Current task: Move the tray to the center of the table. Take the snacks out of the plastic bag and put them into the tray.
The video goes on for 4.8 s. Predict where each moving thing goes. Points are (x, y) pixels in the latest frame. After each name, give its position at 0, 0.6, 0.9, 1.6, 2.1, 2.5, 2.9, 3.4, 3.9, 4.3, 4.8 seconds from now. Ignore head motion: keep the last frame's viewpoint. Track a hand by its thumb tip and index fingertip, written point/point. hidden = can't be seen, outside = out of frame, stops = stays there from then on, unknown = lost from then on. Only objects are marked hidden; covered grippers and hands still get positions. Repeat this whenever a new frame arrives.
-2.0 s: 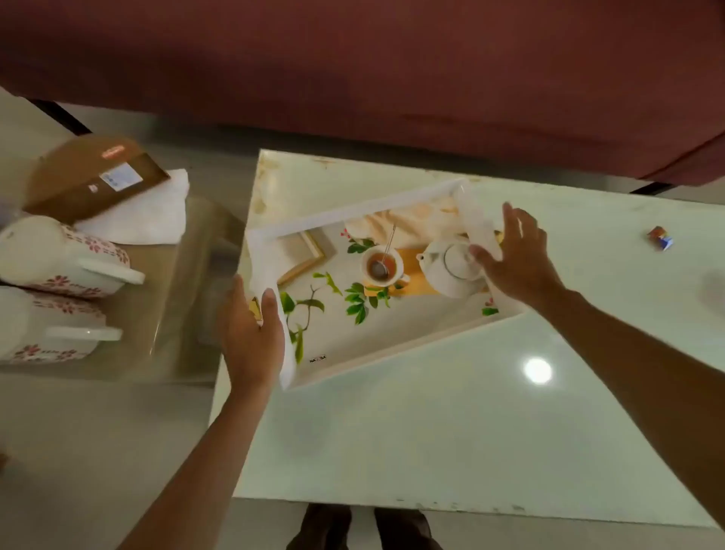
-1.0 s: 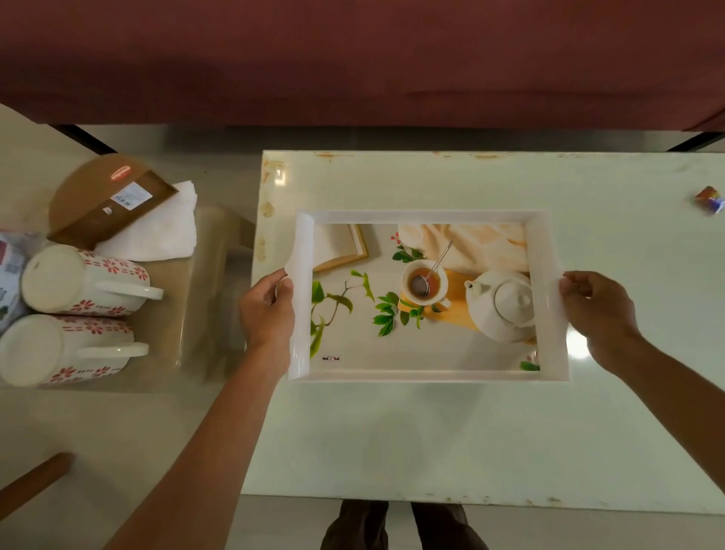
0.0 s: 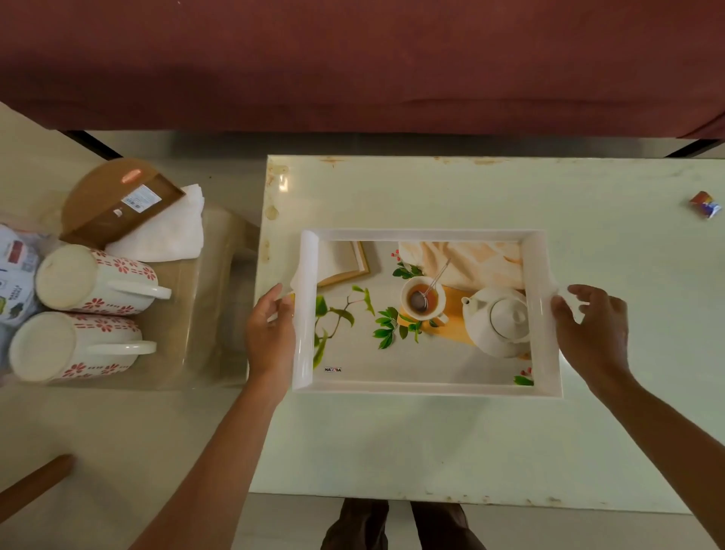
clear zip bag with blue seal: (14, 284) (14, 284) (14, 284) (113, 239) (69, 175) (316, 282) (407, 304) (421, 299) (421, 298) (416, 286) (410, 289)
orange Kurkure snack packet: hidden hidden hidden hidden hidden hidden hidden hidden hidden (422, 304) (436, 347)
orange Kurkure snack packet: hidden hidden hidden hidden hidden hidden hidden hidden hidden (461, 315) (492, 346)
orange Kurkure snack packet: hidden hidden hidden hidden hidden hidden hidden hidden hidden (392, 276) (458, 245)
pink Tedhe Medhe snack packet: hidden hidden hidden hidden hidden hidden hidden hidden hidden (486, 284) (516, 277)
left hand: (284, 298)/(279, 284) (201, 399)/(185, 360) outside outside unknown
right hand: (557, 299)/(569, 289) (462, 330)/(475, 289) (342, 337)/(370, 297) outside unknown

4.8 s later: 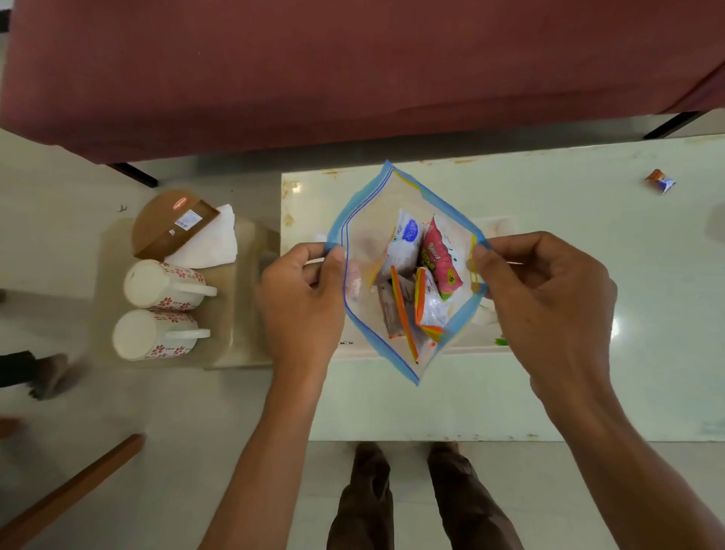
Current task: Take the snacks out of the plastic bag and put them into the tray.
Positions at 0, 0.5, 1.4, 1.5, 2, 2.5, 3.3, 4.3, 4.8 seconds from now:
clear zip bag with blue seal: (408, 274) (405, 277) (371, 277) (362, 280) (338, 280) (367, 280) (358, 306) (358, 282) (338, 279)
orange Kurkure snack packet: (402, 308) (384, 298) (475, 261) (482, 258) (516, 244) (526, 246) (512, 252) stops
orange Kurkure snack packet: (428, 302) (398, 302) (351, 302) (345, 298) (345, 300) (370, 301) (358, 318) (471, 311) (511, 309)
orange Kurkure snack packet: (403, 242) (375, 244) (322, 247) (316, 248) (310, 251) (335, 252) (332, 269) (313, 263) (303, 268)
pink Tedhe Medhe snack packet: (439, 259) (380, 249) (362, 259) (354, 256) (348, 257) (373, 262) (362, 275) (348, 280) (339, 281)
orange Kurkure snack packet: (389, 304) (368, 305) (329, 306) (325, 305) (321, 304) (347, 308) hidden (328, 320) (321, 317)
left hand: (336, 247)/(341, 251) (331, 247)/(342, 249) (279, 261)/(290, 265) (269, 262)/(280, 260) (249, 269)/(261, 264) (273, 267)/(289, 261) (286, 288)/(306, 272) (267, 280)/(284, 269) (249, 280)/(268, 272)
right hand: (485, 242)/(484, 249) (395, 296)/(415, 268) unknown

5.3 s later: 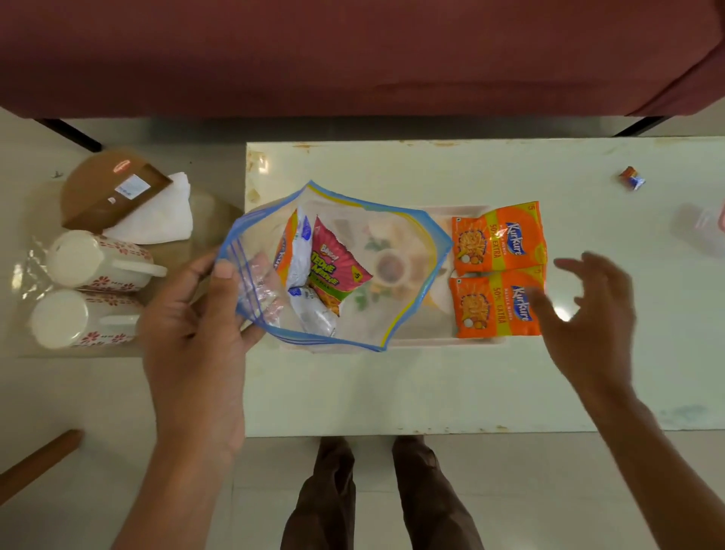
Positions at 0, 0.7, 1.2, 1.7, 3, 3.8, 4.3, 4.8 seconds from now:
clear zip bag with blue seal: (334, 268) (424, 312) (342, 281) (337, 252) (335, 264) (354, 320) (293, 270) (295, 259)
orange Kurkure snack packet: (293, 249) (359, 259) (422, 268) (558, 190) hidden (460, 245) stops
pink Tedhe Medhe snack packet: (335, 268) hidden hidden (332, 254) (332, 248) (340, 282) (424, 270) (537, 255)
orange Kurkure snack packet: (313, 310) (373, 346) (347, 324) (320, 297) (308, 297) (294, 289) (286, 285) (269, 287)
left hand: (224, 263)/(243, 248) (316, 306)/(331, 280) (281, 262)/(296, 242) (232, 255)/(247, 237) (213, 263)/(226, 238) (259, 313)/(276, 274) (199, 247)/(219, 224) (166, 242)/(183, 214)
right hand: (529, 291)/(555, 264) (342, 260)/(364, 249) (401, 255)/(427, 222) (562, 175)/(559, 172) (447, 194)/(439, 183) (341, 290)/(346, 277) unknown

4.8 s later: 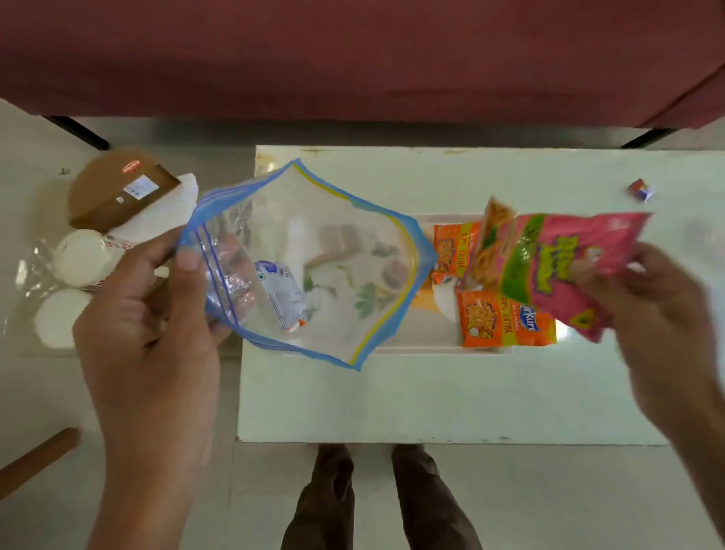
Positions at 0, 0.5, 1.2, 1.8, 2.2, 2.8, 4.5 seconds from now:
clear zip bag with blue seal: (308, 266) (332, 291) (358, 302) (383, 329) (328, 322) (321, 303) (376, 352)
pink Tedhe Medhe snack packet: (549, 266) (471, 318) (486, 319) stops
orange Kurkure snack packet: (281, 295) (326, 304) (332, 310) (320, 295) (314, 287) (533, 190) (443, 256)
left hand: (178, 247)/(197, 219) (217, 279)/(243, 269) (236, 283)/(255, 261) (271, 324)/(284, 292) (228, 298)/(242, 273) (216, 285)/(230, 264) (247, 330)/(264, 296)
right hand: (577, 270)/(581, 256) (480, 317)/(487, 301) (467, 317)/(494, 269) (316, 304)/(328, 271) (303, 295)/(323, 263) (530, 169)/(528, 164) (540, 262)/(539, 234)

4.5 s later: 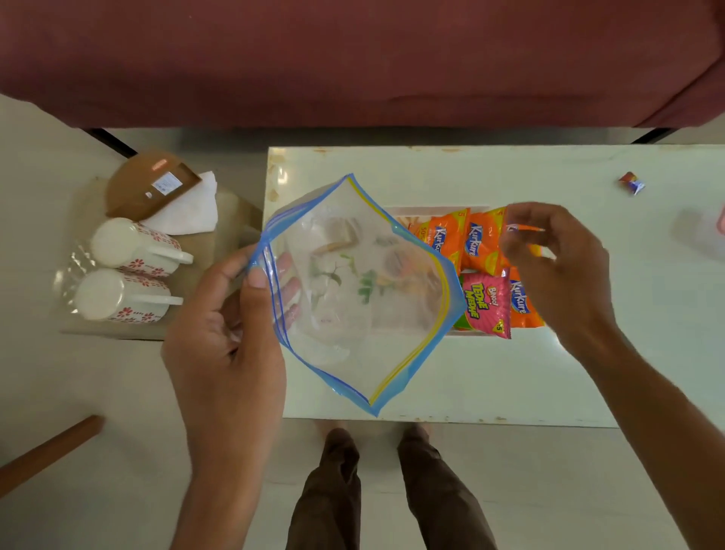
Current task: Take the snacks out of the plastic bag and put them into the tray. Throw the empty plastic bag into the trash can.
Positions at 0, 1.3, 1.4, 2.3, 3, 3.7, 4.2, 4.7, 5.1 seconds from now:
clear zip bag with blue seal: (357, 295) (523, 180) (518, 238) outside outside outside outside outside outside
right hand: (511, 235)/(510, 211) (560, 268)/(560, 239) (576, 290)/(559, 263) outside outside outside outside outside outside

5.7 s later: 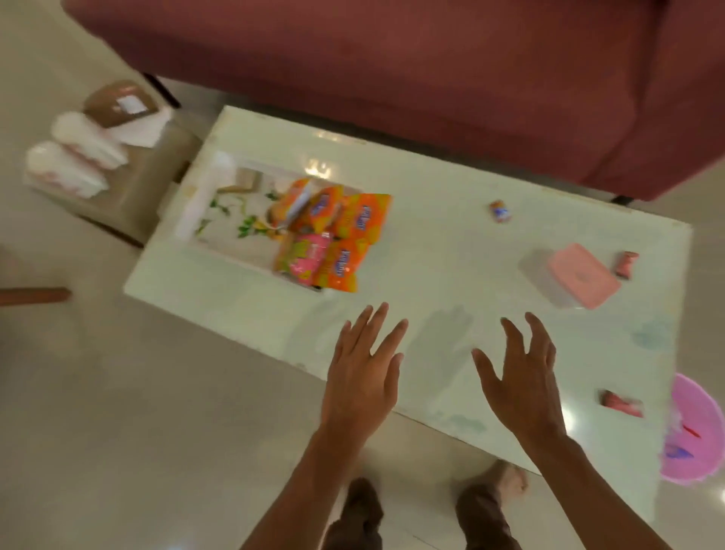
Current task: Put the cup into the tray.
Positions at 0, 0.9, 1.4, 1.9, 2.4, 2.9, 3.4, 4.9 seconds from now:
white mug with red flowers: (88, 139) (88, 139) (88, 139) (87, 135) (77, 117) (227, 140) (252, 157) (263, 181)
white mug with red flowers: (65, 169) (65, 169) (65, 169) (64, 163) (74, 167) (68, 150) (175, 187) (246, 226)
left hand: (396, 353)/(400, 322) (90, 279)/(102, 264) (28, 168)/(17, 147) (62, 170)/(53, 140) (72, 177)/(59, 140) (72, 164)/(53, 124) (167, 201)/(173, 161) (249, 232)/(238, 197)
right hand: (478, 353)/(507, 323) (194, 260)/(216, 228) (84, 146)/(95, 117) (82, 156)/(61, 111) (60, 135)/(63, 90) (203, 153)/(220, 111) (237, 173)/(243, 128) (261, 197)/(250, 156)

